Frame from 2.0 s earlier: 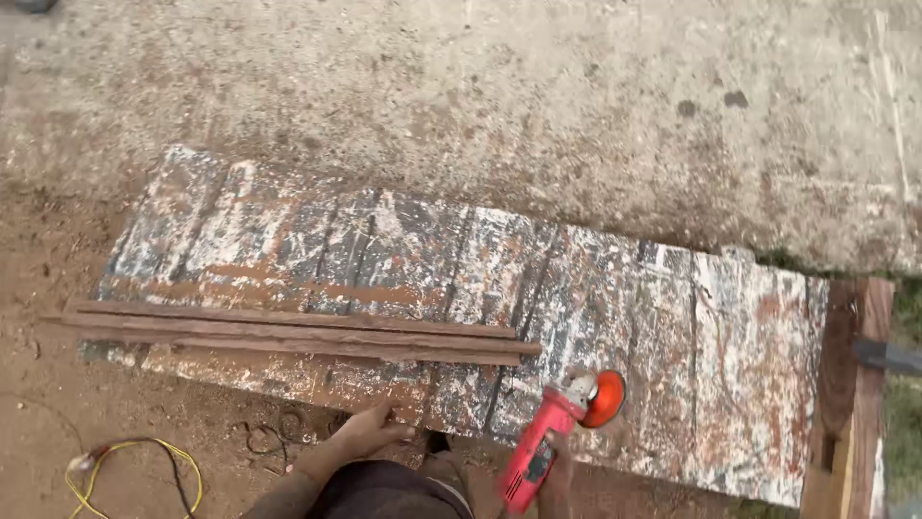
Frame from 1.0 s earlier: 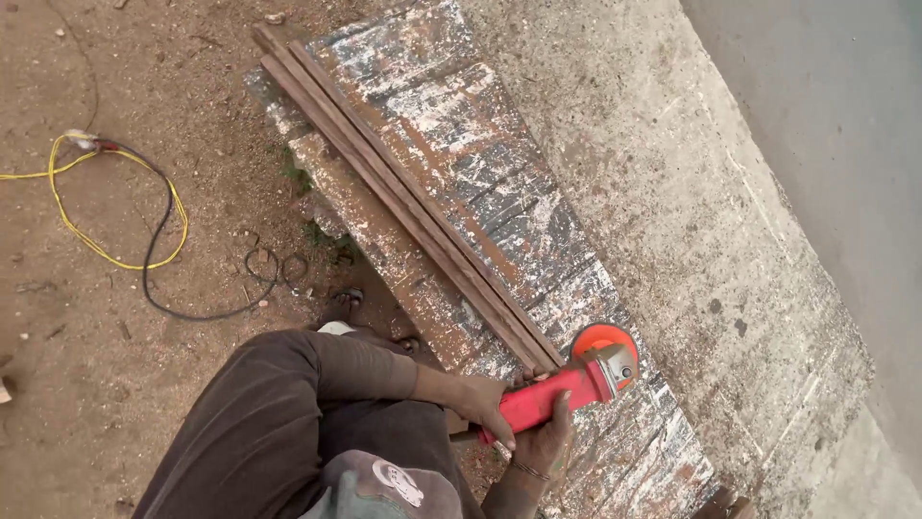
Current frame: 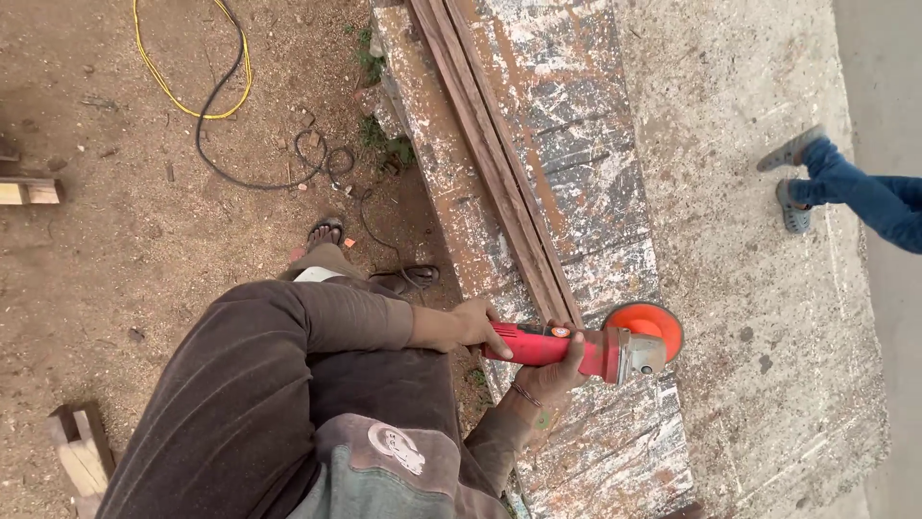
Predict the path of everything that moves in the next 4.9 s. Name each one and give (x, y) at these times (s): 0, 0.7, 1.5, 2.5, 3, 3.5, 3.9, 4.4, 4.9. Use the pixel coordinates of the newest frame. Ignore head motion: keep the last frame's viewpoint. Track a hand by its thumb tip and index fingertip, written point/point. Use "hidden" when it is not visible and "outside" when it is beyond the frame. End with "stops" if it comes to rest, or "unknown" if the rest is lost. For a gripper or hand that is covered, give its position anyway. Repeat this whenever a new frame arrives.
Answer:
red angle grinder with orange disc: (588, 352) (565, 322) (506, 332) (514, 367) (483, 273) (502, 371) (488, 294) (514, 342) (514, 494)
left hand: (506, 360)/(496, 335) (493, 337)/(481, 313) (502, 358)/(496, 353) (509, 388)/(497, 388) (482, 304)/(475, 313) (497, 387)/(492, 370) (475, 320)/(465, 320) (491, 369)/(477, 372) (492, 511)/(478, 504)
right hand: (579, 338)/(581, 331) (578, 306)/(564, 303) (501, 320)/(498, 318) (503, 354)/(503, 352) (471, 270)/(473, 267) (496, 361)/(492, 359) (475, 282)/(476, 280) (506, 331)/(508, 328) (524, 490)/(525, 480)

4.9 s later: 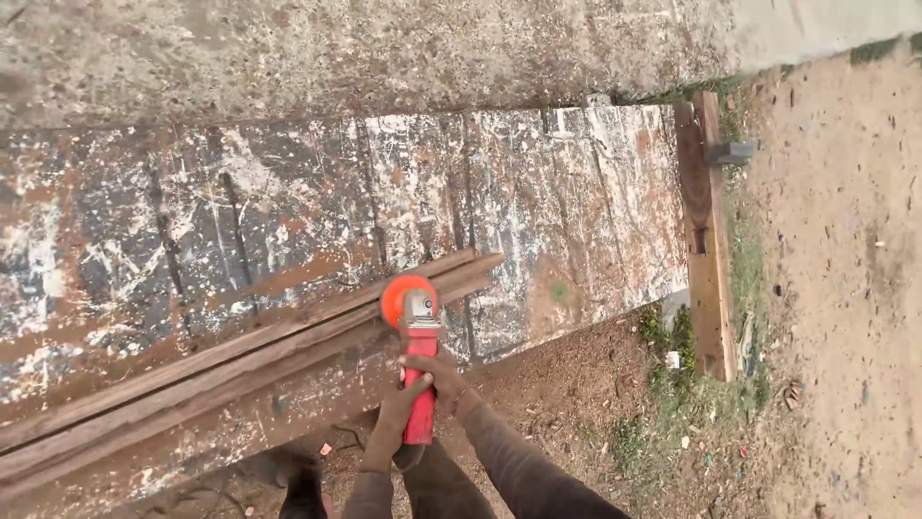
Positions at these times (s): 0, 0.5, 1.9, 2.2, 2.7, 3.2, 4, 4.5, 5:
red angle grinder with orange disc: (419, 350) (379, 342) (242, 437) (243, 434) (211, 420) (330, 373) (380, 363) (446, 372) (458, 387)
left hand: (426, 377)/(425, 373) (394, 362)/(403, 360) (256, 462)/(258, 430) (253, 467)/(265, 444) (238, 441)/(259, 430) (335, 404)/(327, 392) (381, 396)/(380, 385) (439, 407)/(431, 407) (447, 429)/(429, 423)
right hand: (405, 359)/(405, 342) (377, 351)/(381, 325) (216, 449)/(216, 441) (210, 448)/(210, 440) (177, 445)/(185, 421) (311, 375)/(309, 371) (359, 375)/(364, 355) (446, 376)/(445, 362) (457, 394)/(456, 378)

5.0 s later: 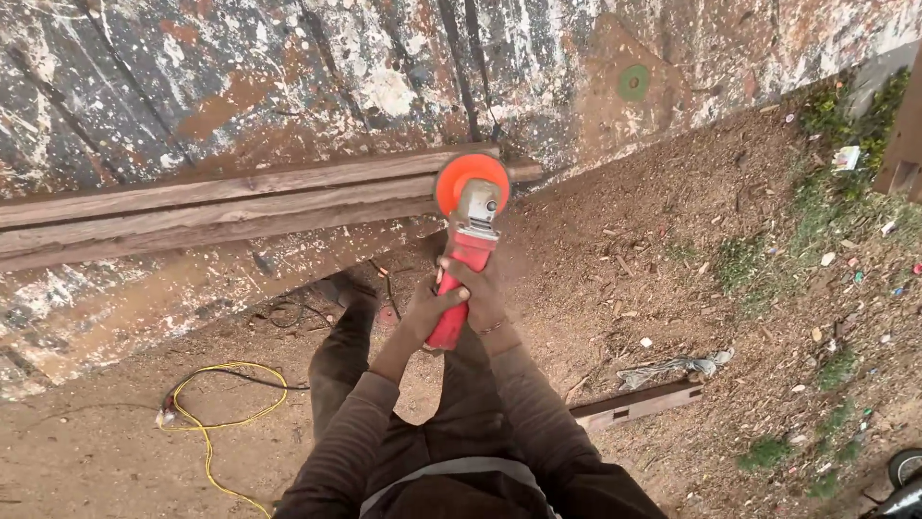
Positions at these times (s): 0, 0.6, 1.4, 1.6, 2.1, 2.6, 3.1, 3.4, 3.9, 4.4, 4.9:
red angle grinder with orange disc: (467, 254) (459, 242) (448, 260) (494, 257) (373, 253) (262, 226) (524, 292) (633, 329) (655, 317) (661, 314) (565, 219)
bunch of long brown wooden strips: (144, 219) (144, 219) (144, 219) (144, 219) (144, 219) (144, 219) (144, 219) (163, 86) (199, 112) (217, 98) (199, 161)
left hand: (461, 295)/(449, 287) (459, 285)/(462, 281) (455, 296)/(453, 281) (486, 287)/(480, 277) (373, 286)/(382, 277) (273, 260)/(292, 244) (332, 263)/(301, 229) (349, 170)/(361, 96) (373, 136)/(355, 36) (327, 130)/(325, 21) (402, 192)/(363, 152)
right hand: (449, 265)/(456, 246) (436, 258)/(443, 241) (437, 271)/(448, 246) (473, 265)/(481, 241) (340, 263)/(352, 240) (229, 242)/(246, 215) (515, 292)/(518, 278) (633, 326)/(633, 307) (653, 313)/(651, 292) (660, 313)/(656, 292) (554, 229)/(557, 207)

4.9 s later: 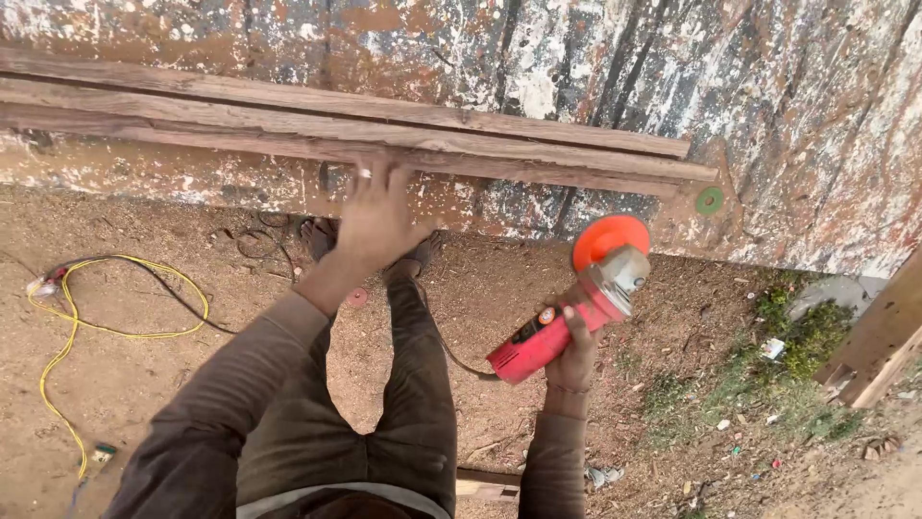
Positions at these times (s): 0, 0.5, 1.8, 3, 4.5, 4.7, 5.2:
red angle grinder with orange disc: (579, 306) (463, 229) (498, 247) (244, 229) (86, 215) (21, 218) (243, 226)
left hand: (437, 228)/(412, 177) (462, 274)/(462, 253) (489, 286)/(488, 267) (257, 271)/(286, 252) (126, 245)/(167, 235) (58, 246)/(99, 231) (251, 264)/(285, 240)
right hand: (567, 313)/(574, 290) (430, 234)/(437, 218) (462, 250)/(468, 235) (202, 241)/(213, 231) (30, 243)/(51, 221) outside/(9, 215) (198, 240)/(211, 229)

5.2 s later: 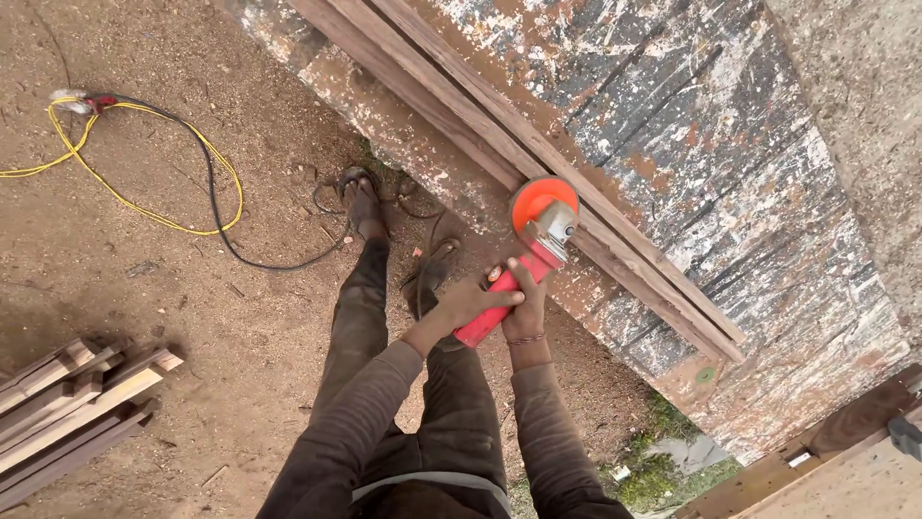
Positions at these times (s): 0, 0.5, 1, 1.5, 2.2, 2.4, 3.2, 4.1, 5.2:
red angle grinder with orange disc: (527, 265) (447, 167) (387, 145) (357, 128) (394, 113) (471, 208) (461, 200) (497, 312) (411, 196)
left hand: (513, 295)/(492, 273) (442, 210)/(438, 209) (392, 193)/(400, 194) (369, 175)/(383, 180) (399, 166)/(405, 168) (460, 245)/(451, 248) (451, 239)/(440, 240) (475, 339)/(468, 327) (408, 237)/(416, 230)
right hand: (510, 262)/(508, 254) (426, 167)/(431, 157) (351, 157)/(357, 151) (326, 137)/(336, 126) (368, 119)/(373, 110) (446, 204)/(442, 198) (437, 194)/(434, 191) (501, 334)/(504, 301) (398, 213)/(418, 175)

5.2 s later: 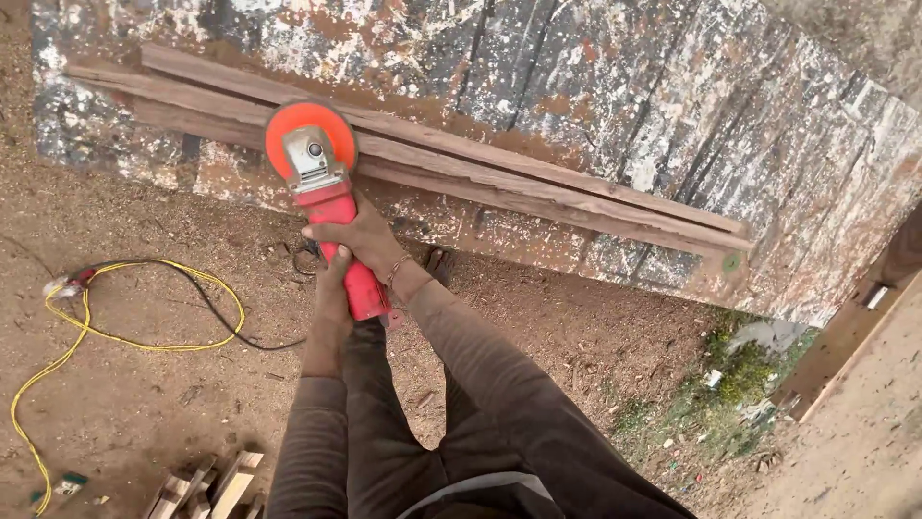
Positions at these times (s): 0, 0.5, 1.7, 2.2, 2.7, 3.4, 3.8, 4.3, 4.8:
red angle grinder with orange disc: (331, 213) (583, 289) (321, 225) (317, 203) (111, 162) (343, 222) (170, 143) (222, 169) (258, 175)
left hand: (350, 249)/(363, 240) (572, 310)/(547, 301) (333, 249)/(345, 247) (315, 238)/(328, 221) (140, 198)/(185, 202) (346, 248)/(354, 248) (194, 174)/(234, 190) (242, 198)/(271, 205) (270, 211)/(295, 225)
right hand: (313, 233)/(325, 192) (584, 285)/(584, 275) (287, 232)/(294, 220) (304, 196)/(299, 197) (63, 175)/(79, 152) (315, 219)/(312, 221) (133, 152)/(146, 143) (184, 177)/(190, 171) (222, 182)/(227, 179)

